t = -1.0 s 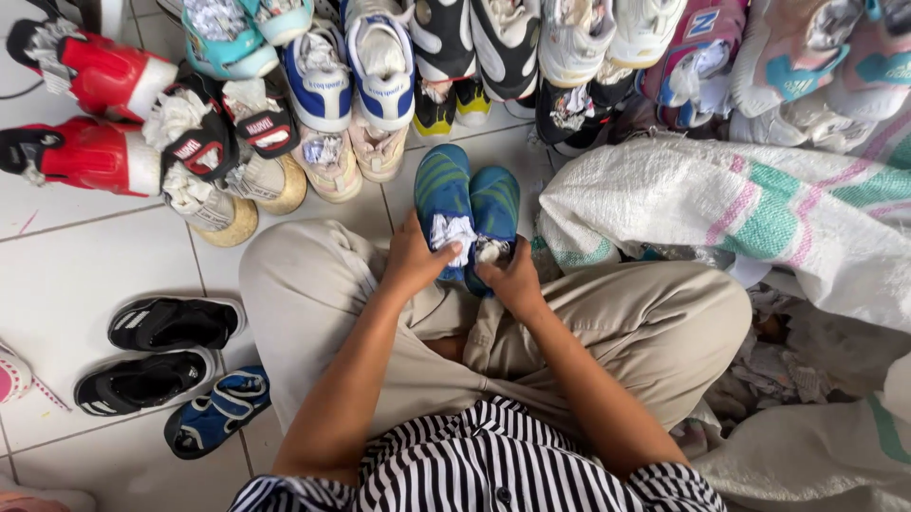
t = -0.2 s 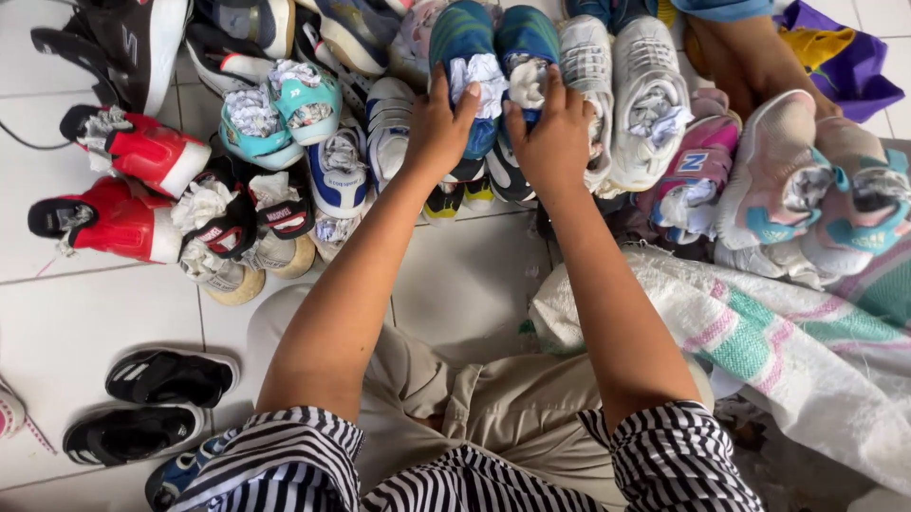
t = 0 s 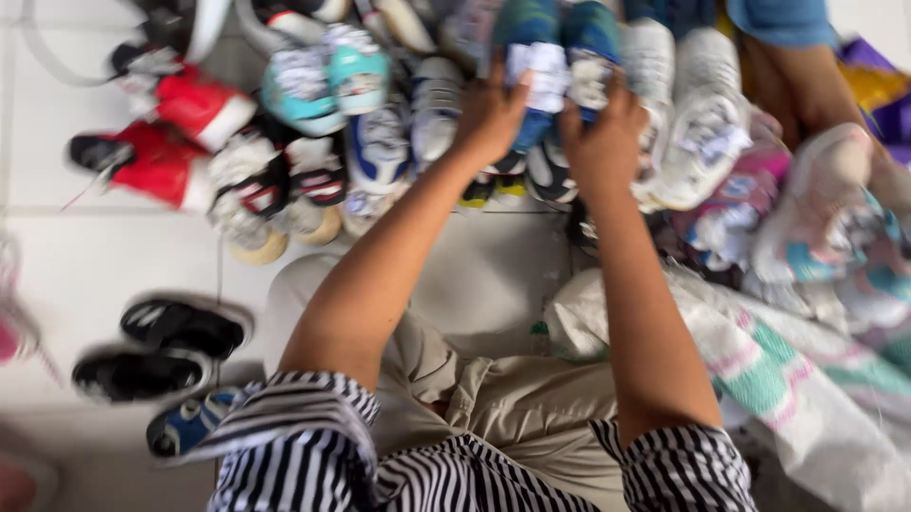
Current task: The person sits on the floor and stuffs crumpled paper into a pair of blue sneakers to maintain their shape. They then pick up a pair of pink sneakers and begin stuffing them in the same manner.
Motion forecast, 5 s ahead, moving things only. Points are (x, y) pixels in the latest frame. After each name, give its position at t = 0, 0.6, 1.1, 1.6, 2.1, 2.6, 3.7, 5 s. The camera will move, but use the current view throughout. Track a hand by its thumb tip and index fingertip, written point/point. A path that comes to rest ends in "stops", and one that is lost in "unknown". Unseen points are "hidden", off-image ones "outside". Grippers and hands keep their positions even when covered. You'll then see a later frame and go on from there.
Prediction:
pink and white sneaker: hidden outside outside outside (19, 466) (143, 497) (143, 497) (40, 507)
pink and white sneaker: hidden outside outside outside outside outside (76, 487) (120, 442)
left hand: (530, 82)/(510, 52) (200, 377)/(194, 357) outside (51, 506)/outside outside outside (190, 484)/(151, 479) outside
right hand: (565, 104)/(620, 69) (331, 211)/(326, 180) (141, 420)/(98, 404) outside/(0, 454) (70, 482)/(50, 450) (190, 485)/(193, 461) (173, 482)/(156, 419) (251, 448)/(224, 397)

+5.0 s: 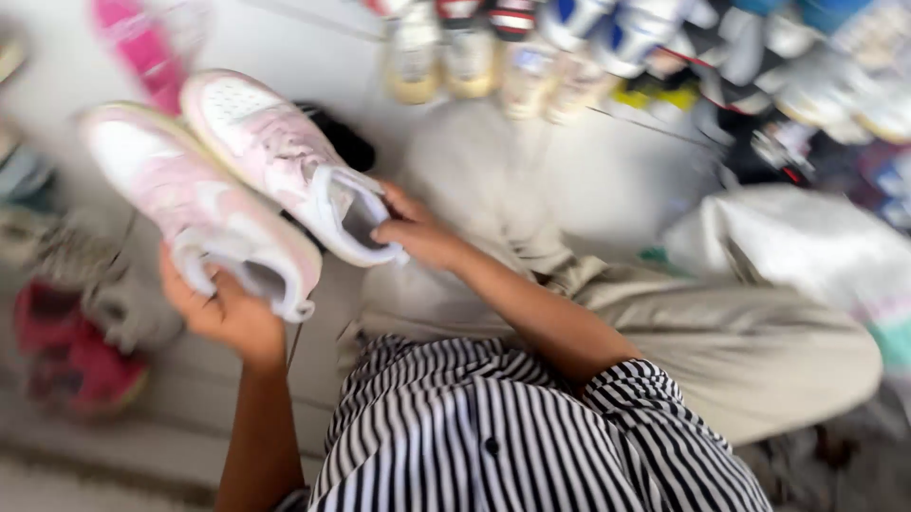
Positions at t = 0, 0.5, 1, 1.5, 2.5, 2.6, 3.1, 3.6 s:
pink and white sneaker: (199, 210) (625, 180) (617, 164) (610, 170) (614, 179) stops
pink and white sneaker: (292, 164) (683, 205) (662, 180) (659, 177) (678, 193) stops
white woven sack with green and pink stripes: (804, 256) (804, 256) (804, 256) (804, 256) (804, 256) (804, 256) (845, 351) (818, 347)
left hand: (215, 263)/(166, 247) (610, 184)/(624, 155) (599, 186)/(644, 146) (618, 176)/(631, 165) (816, 282)/(834, 288) (879, 352)/(884, 370) (890, 361)/outside (860, 394)/(872, 400)
right hand: (379, 232)/(367, 179) (660, 249)/(669, 238) (628, 230)/(681, 206) (655, 211)/(667, 184) (897, 435)/(890, 415) (909, 431)/(903, 412) (881, 378)/(907, 370) (802, 411)/(853, 436)

